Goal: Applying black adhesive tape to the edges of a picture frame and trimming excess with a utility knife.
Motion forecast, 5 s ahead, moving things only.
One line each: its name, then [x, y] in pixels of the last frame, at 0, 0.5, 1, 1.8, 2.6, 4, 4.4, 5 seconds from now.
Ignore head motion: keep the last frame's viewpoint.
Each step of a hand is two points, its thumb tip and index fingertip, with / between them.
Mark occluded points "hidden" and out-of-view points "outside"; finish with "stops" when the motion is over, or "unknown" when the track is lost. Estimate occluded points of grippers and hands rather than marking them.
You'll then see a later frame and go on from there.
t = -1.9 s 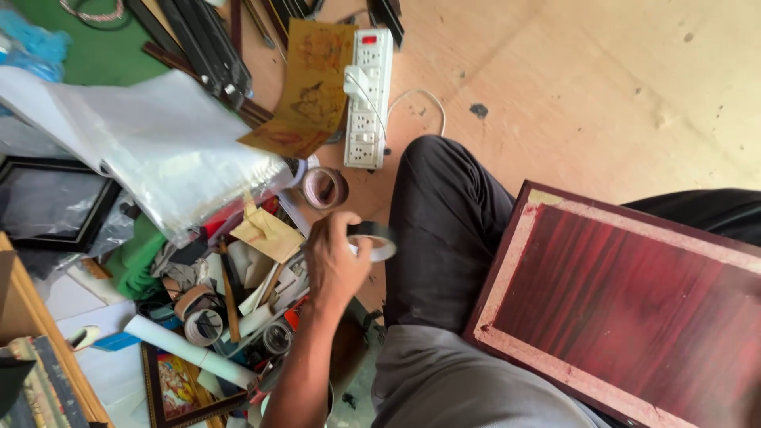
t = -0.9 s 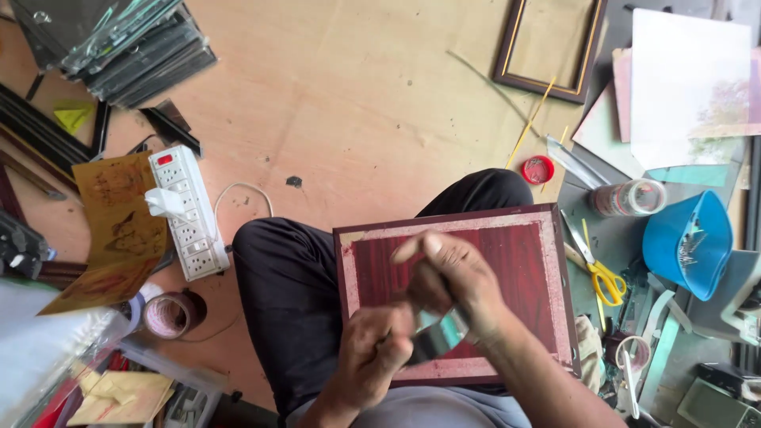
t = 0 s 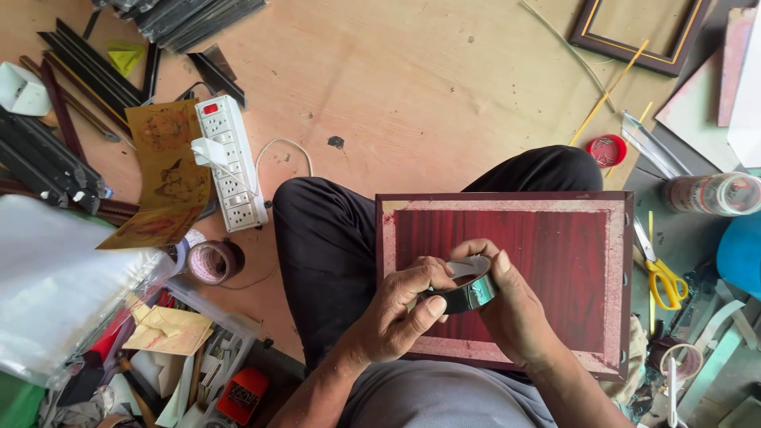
black adhesive tape roll: [465, 284] [466, 276] [468, 281] [475, 262] [441, 248] hidden [726, 208] [714, 204]
picture frame with red wood-grain back: [505, 281] [505, 281] [505, 281] [505, 281] [505, 281] [525, 287] [501, 278] [496, 277]
left hand: [440, 302]/[453, 300] [450, 309]/[459, 285] [461, 304]/[467, 289] [449, 288]/[467, 263] [444, 278]/[449, 237] [368, 197]/[371, 201] [361, 198]/[361, 203] [361, 196]/[361, 204]
right hand: [505, 255]/[455, 255] [505, 254]/[480, 259] [500, 250]/[489, 263] [514, 242]/[507, 229] [468, 304]/[470, 294] unknown

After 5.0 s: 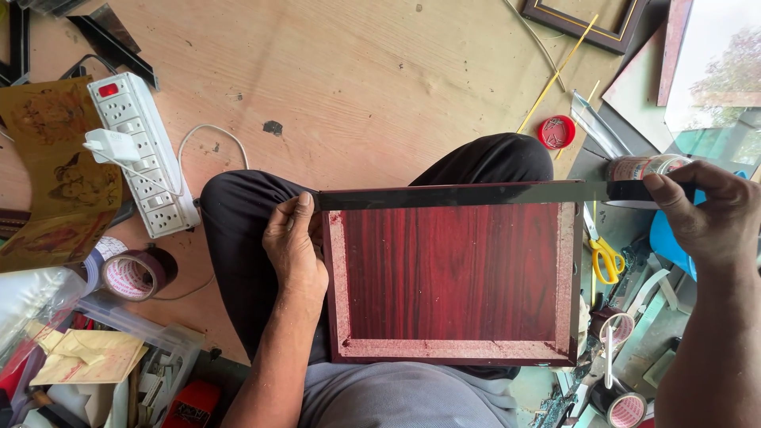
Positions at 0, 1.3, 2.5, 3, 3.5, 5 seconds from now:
black adhesive tape roll: [652, 191] hidden [615, 175] stops
picture frame with red wood-grain back: [452, 271] [458, 278] [455, 258] [460, 264] [472, 263] [449, 257]
white utility knife: [609, 355] [609, 355] [609, 355] [631, 353] [652, 262] [427, 248]
left hand: [304, 195]/[306, 203] [321, 201]/[315, 191] [320, 202]/[319, 196] [326, 202]/[323, 201] [319, 197]/[315, 195] [338, 260]/[338, 252]
right hand: [650, 182]/[657, 188] [526, 139]/[558, 99] outside [632, 364]/[644, 352] [634, 297]/[627, 286] [450, 279]/[460, 242]

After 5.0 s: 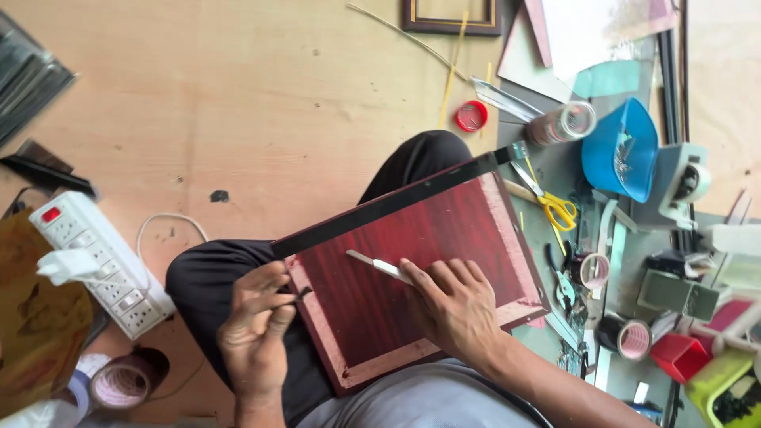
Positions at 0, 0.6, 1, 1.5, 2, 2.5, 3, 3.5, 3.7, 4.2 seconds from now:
white utility knife: [386, 269] [428, 296] [411, 284] stops
blue plastic tub of nails: [621, 151] [621, 151] [621, 151] [639, 137] [650, 85] [647, 96] stops
left hand: [293, 307]/[291, 300] [440, 282]/[445, 261] [280, 253]/[270, 241] [239, 270]/[226, 264] [187, 307]/[174, 304] [207, 292]/[193, 287] [199, 308]/[183, 306] [215, 299]/[199, 297] [218, 301]/[201, 295] [222, 301]/[207, 293]
right hand: [405, 291]/[400, 254] [505, 272]/[507, 273] [639, 218]/[635, 220] [650, 166]/[647, 168] [638, 105]/[638, 110] [617, 166]/[620, 171] [597, 167]/[603, 174] [586, 168]/[603, 181] [594, 168]/[607, 186] [580, 167]/[613, 179]

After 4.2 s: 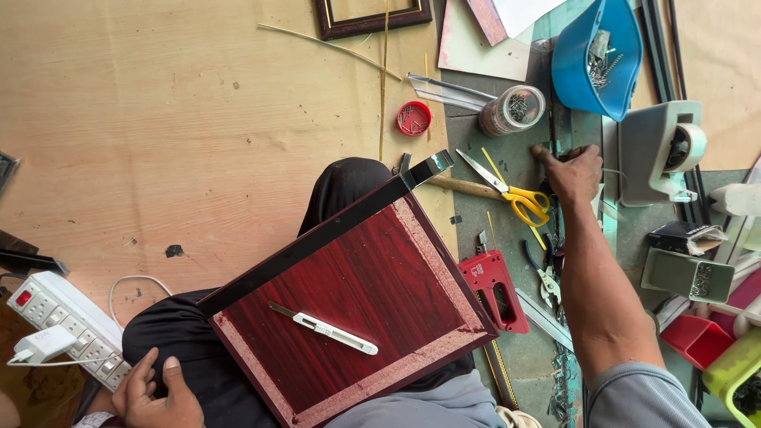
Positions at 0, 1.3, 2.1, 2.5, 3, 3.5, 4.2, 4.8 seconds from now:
black adhesive tape roll: [438, 162] [438, 162] [453, 167] [458, 166] [450, 162] [433, 125] [309, 236] [180, 399]
white utility knife: [331, 332] [337, 323] [452, 247] [439, 238] [459, 246] [456, 247] [421, 264] hidden
left hand: [171, 363]/[155, 358] [316, 189]/[305, 166] [440, 197]/[450, 183] [447, 198]/[456, 177] [448, 193]/[454, 173] [446, 163]/[447, 136] [366, 258]/[361, 240] [274, 381]/[241, 311]
right hand: [536, 152]/[576, 157] [357, 341]/[364, 320] [447, 258]/[451, 247] [437, 239]/[438, 230] [445, 239]/[457, 238] [449, 244]/[454, 229] [423, 257]/[435, 221] [320, 362]/[322, 341]

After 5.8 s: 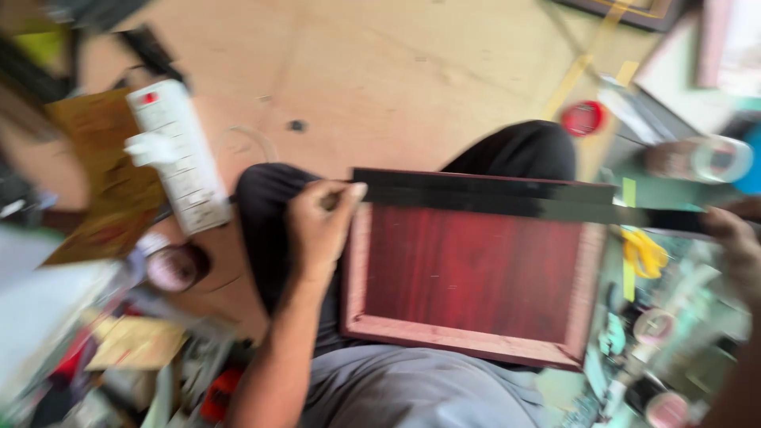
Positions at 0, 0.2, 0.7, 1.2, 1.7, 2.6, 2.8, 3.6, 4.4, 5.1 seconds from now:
black adhesive tape roll: [725, 222] [717, 235] [701, 230] [637, 213] [637, 213] [637, 213] [637, 213] [637, 213] [637, 213] [722, 234]
picture frame with red wood-grain back: [476, 267] [476, 267] [476, 267] [476, 267] [476, 267] [491, 265] [497, 266] [469, 264] [458, 269] [458, 269]
white utility knife: hidden hidden hidden hidden hidden hidden hidden hidden [599, 241] [632, 287]
left hand: [358, 188]/[351, 193] [359, 189]/[353, 194] [357, 186]/[352, 189] [352, 187]/[348, 189] [356, 185]/[352, 187] [303, 171]/[325, 167] [323, 174]/[350, 163] [379, 195]/[382, 175] [694, 182]/[681, 155] [696, 240]/[722, 234]
right hand: [706, 226]/[713, 236] [697, 220]/[704, 234] [684, 219]/[696, 234] [638, 212]/[653, 207] [439, 259]/[505, 189] [336, 260]/[341, 196] [351, 312]/[353, 280] [555, 258]/[638, 210] [620, 264]/[630, 263] [664, 313]/[679, 290]

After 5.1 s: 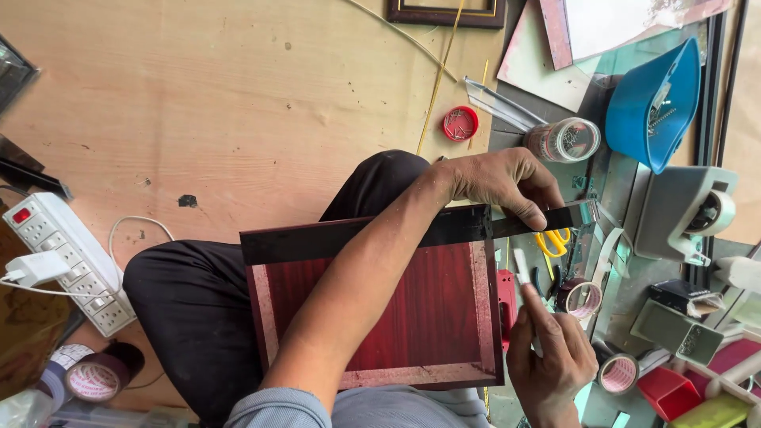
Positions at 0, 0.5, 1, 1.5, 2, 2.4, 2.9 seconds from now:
black adhesive tape roll: [568, 216] [568, 226] [571, 172] [547, 112] [469, 181] [440, 219] [359, 220]
picture frame with red wood-grain back: [375, 300] [375, 300] [375, 300] [357, 296] [388, 257] [464, 223] [445, 243]
white utility knife: [524, 276] [501, 257] [530, 288] [512, 310] [495, 332] stops
left hand: [540, 233]/[564, 219] [537, 240]/[565, 226] [547, 197]/[563, 173] [530, 147]/[535, 119] [469, 237]/[464, 212] [442, 266]/[437, 248] [357, 263]/[354, 244]
right hand: [533, 308]/[535, 286] [494, 283]/[499, 257] [504, 284]/[523, 257] [468, 264]/[477, 257] [518, 208]/[521, 191] [521, 345]/[527, 335] [551, 236]/[564, 235]

